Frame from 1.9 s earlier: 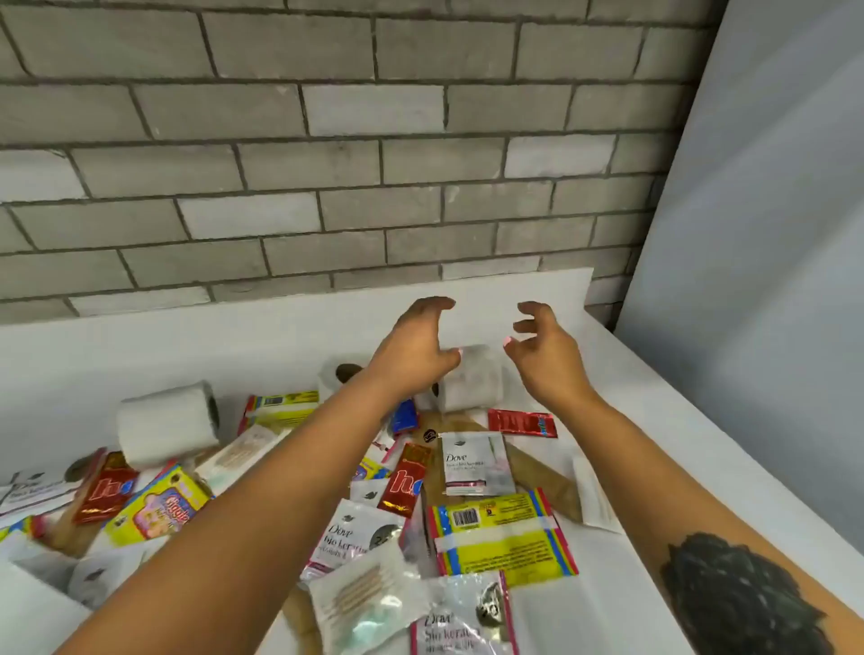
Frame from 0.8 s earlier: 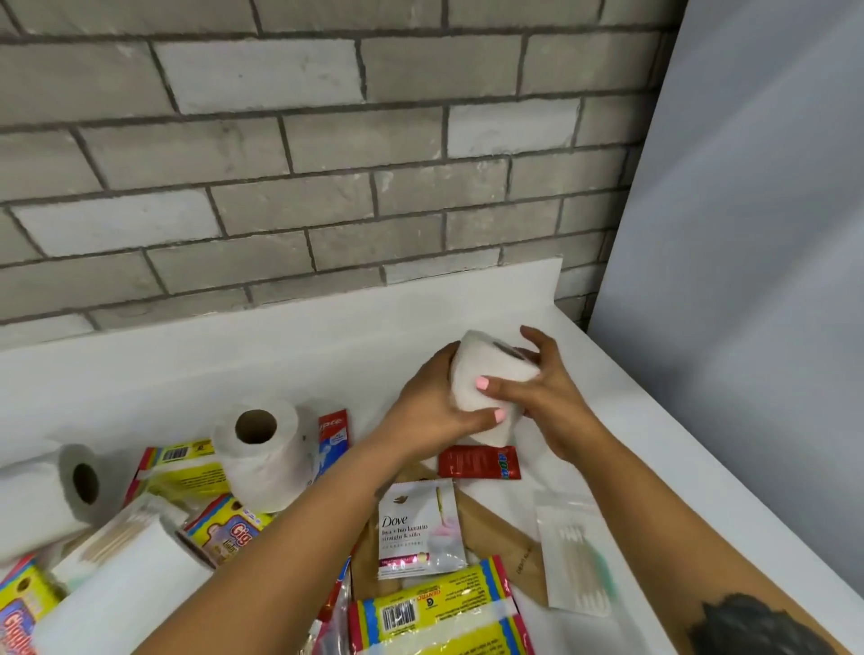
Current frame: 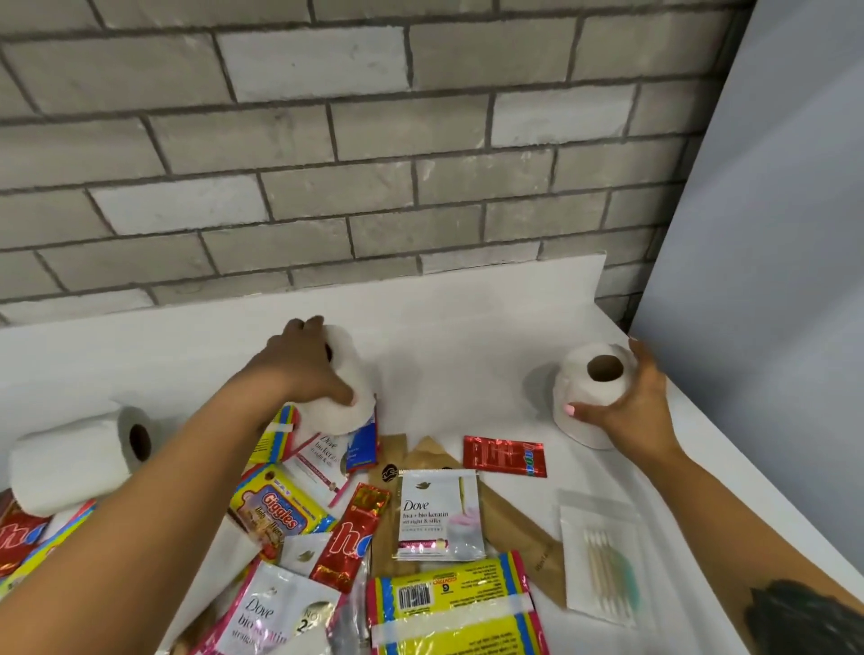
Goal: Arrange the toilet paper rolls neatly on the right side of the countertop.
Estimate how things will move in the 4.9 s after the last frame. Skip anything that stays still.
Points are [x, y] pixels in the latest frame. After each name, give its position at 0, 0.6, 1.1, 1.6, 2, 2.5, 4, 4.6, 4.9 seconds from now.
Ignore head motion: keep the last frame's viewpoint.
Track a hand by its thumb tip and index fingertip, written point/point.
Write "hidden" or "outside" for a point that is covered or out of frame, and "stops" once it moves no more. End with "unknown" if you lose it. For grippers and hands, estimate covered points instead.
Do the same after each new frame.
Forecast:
white toilet paper roll: [594, 392] [604, 377] [619, 364] stops
white toilet paper roll: [337, 382] [546, 380] [528, 376] stops
white toilet paper roll: [216, 567] [216, 567] [216, 567] [174, 586] [185, 549] [162, 521] [549, 469] [729, 459] [721, 461]
white toilet paper roll: [78, 461] [78, 461] [78, 461] [78, 461] [78, 461] [78, 461] [448, 433] [615, 440] [612, 432]
left hand: [352, 401]/[320, 315] [551, 399]/[531, 325] [467, 377]/[451, 325] [244, 553]/[205, 450] [207, 580]/[185, 478] [146, 586]/[170, 435] [476, 467]/[433, 374] [671, 476]/[619, 403] [608, 391]/[549, 338]
right hand: [565, 408]/[625, 339] [579, 399]/[622, 334] [529, 371]/[586, 311] [319, 464]/[376, 390] [207, 514]/[272, 446] [126, 527]/[244, 433] [510, 476]/[580, 405] [677, 488]/[711, 423] [716, 400]/[755, 349]

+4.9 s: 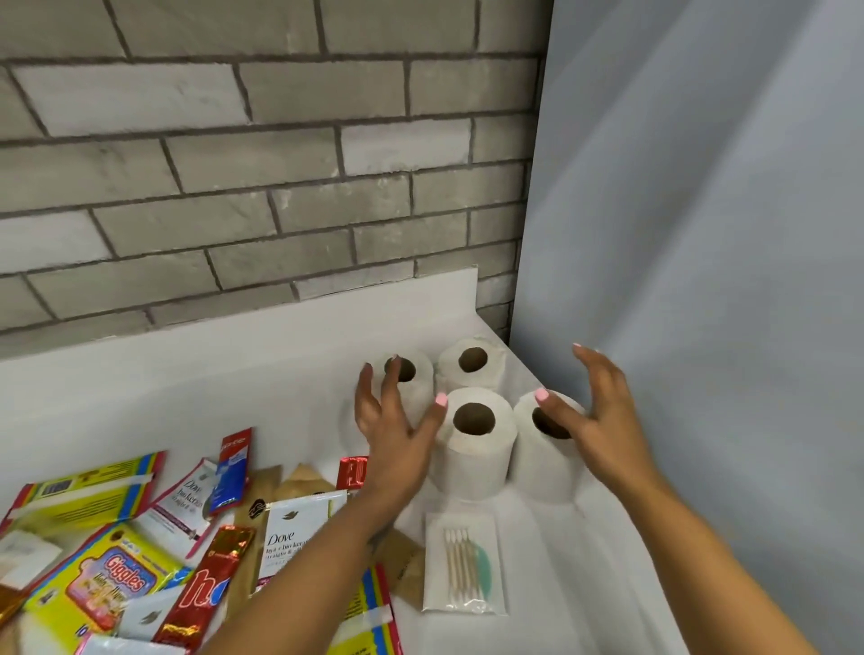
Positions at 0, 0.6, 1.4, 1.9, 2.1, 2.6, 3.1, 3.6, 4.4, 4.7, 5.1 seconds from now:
white toilet paper roll: outside outside outside outside outside outside [109, 617] [532, 530] [560, 537] stops
yellow wet wipes pack: [365, 619] [365, 619] [365, 619] [365, 619] [365, 619] [365, 619] [365, 619] [365, 619] [365, 619] [365, 619] [338, 620]
left hand: [445, 395]/[397, 352] [456, 362]/[431, 342] [55, 478]/[52, 425] outside outside outside outside/[109, 548] [531, 596]/[506, 442] [447, 571]/[454, 481] [288, 566]/[315, 494] outside/[270, 576]
right hand: [532, 392]/[567, 343] [481, 361]/[486, 352] [169, 432]/[204, 375] outside outside outside outside/[117, 545] [487, 568]/[525, 463] [538, 535]/[636, 466] [388, 575]/[438, 516] [294, 652]/[385, 575]

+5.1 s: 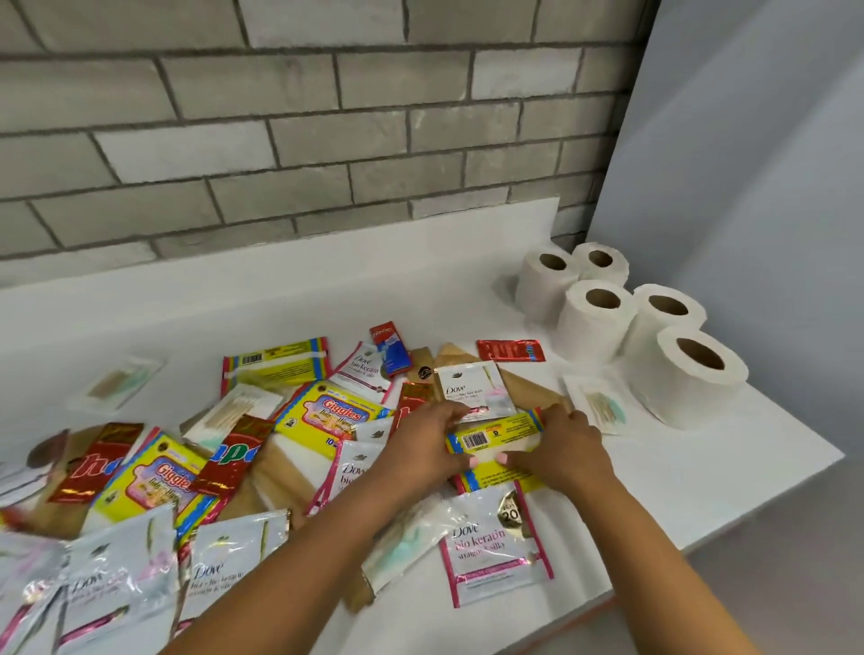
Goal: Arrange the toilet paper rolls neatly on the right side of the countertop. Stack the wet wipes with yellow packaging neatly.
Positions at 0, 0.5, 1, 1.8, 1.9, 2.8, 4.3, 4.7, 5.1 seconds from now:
yellow wet wipes pack: [499, 450] [495, 449] [480, 376] [249, 372] [238, 377] [214, 382] [463, 306] [444, 322] [445, 325]
yellow wet wipes pack: [331, 417] [331, 417] [331, 417] [323, 417] [318, 417] [289, 357] [464, 296] [446, 311] [463, 320]
yellow wet wipes pack: [275, 366] [275, 366] [275, 366] [275, 366] [275, 366] [275, 366] [275, 366] [279, 359] [298, 333]
left hand: [475, 459]/[468, 405] [472, 465]/[467, 423] [434, 388]/[421, 353] [199, 359]/[215, 361] [186, 359]/[203, 361] [179, 343]/[203, 348] [417, 325]/[424, 310] [321, 397]/[311, 350] [303, 337]/[308, 334]
right hand: [493, 453]/[542, 414] [495, 462]/[495, 394] [495, 381]/[499, 368] [332, 415]/[350, 381] [317, 425]/[353, 384] [302, 373]/[307, 343] [471, 292]/[478, 289] [452, 307]/[473, 306] [453, 302]/[475, 287]

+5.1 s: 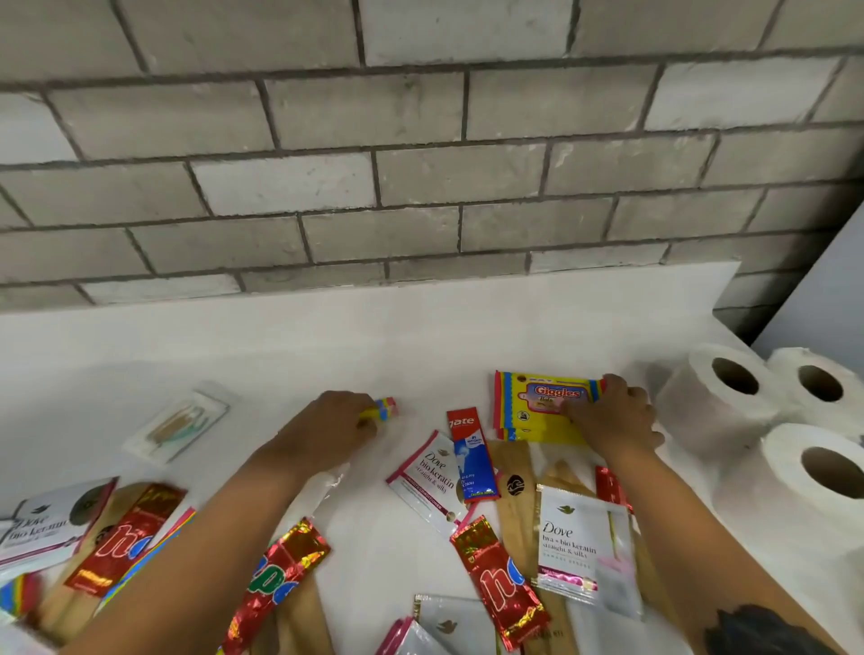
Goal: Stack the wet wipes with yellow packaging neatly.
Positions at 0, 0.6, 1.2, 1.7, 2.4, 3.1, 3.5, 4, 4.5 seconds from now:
yellow wet wipes pack: [365, 415] [441, 380] [557, 379] [563, 397] [564, 407] stops
yellow wet wipes pack: [184, 630] [184, 630] [184, 630] [184, 630] [184, 630] [171, 592] [153, 596] [235, 485] [548, 388]
left hand: [370, 418]/[377, 410] [419, 318]/[426, 319] [544, 339]/[545, 346] [537, 373]/[504, 350] [384, 414]/[375, 380] [64, 625]/[86, 553] [101, 606]/[102, 535] [185, 478]/[180, 454] [513, 379]/[507, 365]
right hand: [567, 400]/[600, 380] [437, 388]/[450, 370] [575, 357]/[571, 347] [581, 391]/[608, 375] [449, 414]/[471, 364] [174, 589]/[230, 542] [157, 595]/[182, 577] [280, 496]/[307, 469] [582, 374]/[603, 373]

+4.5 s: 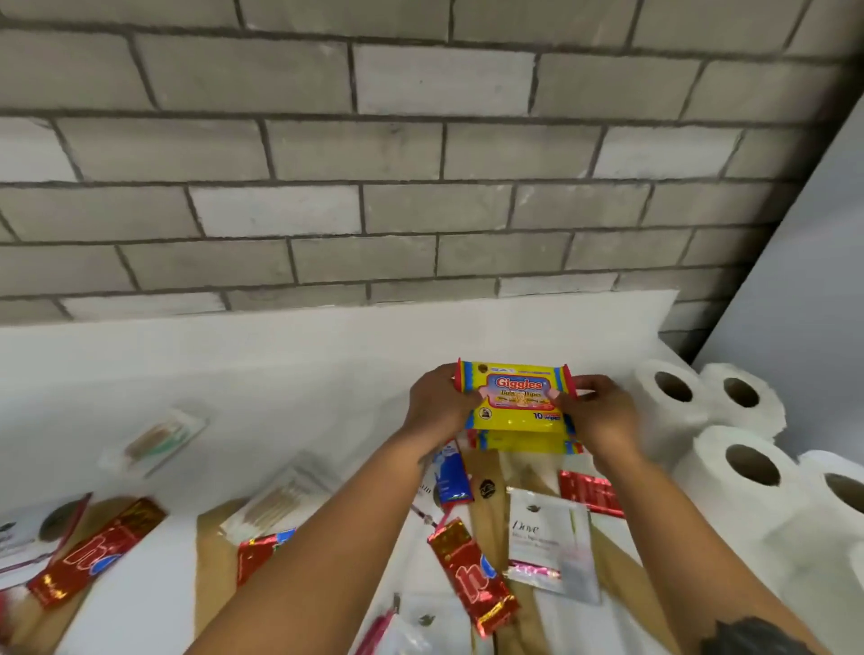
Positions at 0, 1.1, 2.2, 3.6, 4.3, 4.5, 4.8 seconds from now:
yellow wet wipes pack: outside outside outside [479, 431] [523, 399] [527, 400] [535, 400]
left hand: [484, 389]/[479, 377] [452, 387]/[429, 360] outside [401, 391]/[435, 415] [498, 404]/[484, 381] [504, 388]/[485, 364] [704, 458]/[681, 411]
right hand: [545, 385]/[563, 385] [514, 388]/[544, 351] outside/[24, 626] [502, 417]/[497, 402] [548, 395]/[556, 382] [558, 389]/[566, 377] [715, 415]/[726, 381]

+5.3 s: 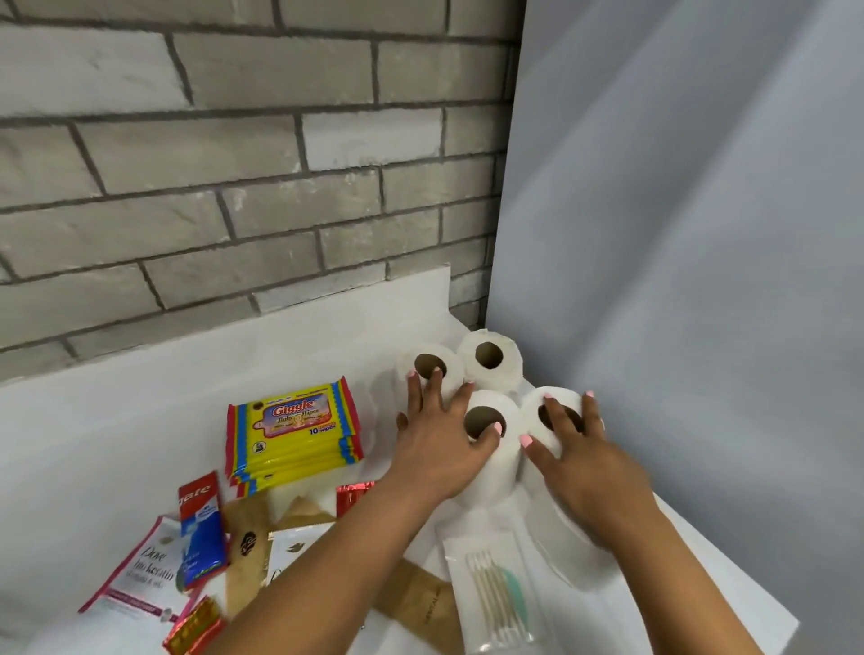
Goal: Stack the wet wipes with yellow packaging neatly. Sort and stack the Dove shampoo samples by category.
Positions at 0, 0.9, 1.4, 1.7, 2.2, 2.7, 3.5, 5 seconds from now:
white toilet paper roll: [489, 362] [433, 310] stops
white toilet paper roll: [428, 374] [381, 327] stops
white toilet paper roll: [556, 421] [460, 339] [468, 338] stops
white toilet paper roll: [486, 446] [420, 369] [412, 365] stops
white toilet paper roll: [574, 533] [490, 403] [499, 385] stops
yellow wet wipes pack: [294, 466] hidden hidden hidden [286, 446] [284, 421] [278, 403] [174, 507]
yellow wet wipes pack: [294, 458] hidden hidden hidden [285, 441] [283, 415] [277, 397] [172, 497]
yellow wet wipes pack: [294, 450] hidden hidden hidden [279, 435] [277, 409] [273, 391] [167, 488]
yellow wet wipes pack: [294, 440] hidden hidden hidden [291, 432] [284, 404] [276, 383] [162, 477]
yellow wet wipes pack: [293, 425] [293, 425] [293, 425] [299, 431] [286, 424] [278, 394] [272, 376] [156, 464]
silver Dove shampoo sachet: [294, 551] [294, 551] [294, 551] [294, 551] [294, 551] [294, 551] [294, 551] outside
left hand: [495, 423]/[471, 375] [423, 348]/[403, 319] [314, 427]/[307, 346] [286, 478]/[286, 384] [302, 440]/[272, 409] [295, 414]/[305, 401] [238, 428]/[233, 422] outside
right hand: [527, 431]/[547, 390] [449, 341]/[450, 319] [384, 341]/[372, 304] [292, 402]/[298, 366] [301, 423]/[311, 409] [291, 408]/[313, 412] [288, 410]/[302, 402] outside/[338, 633]

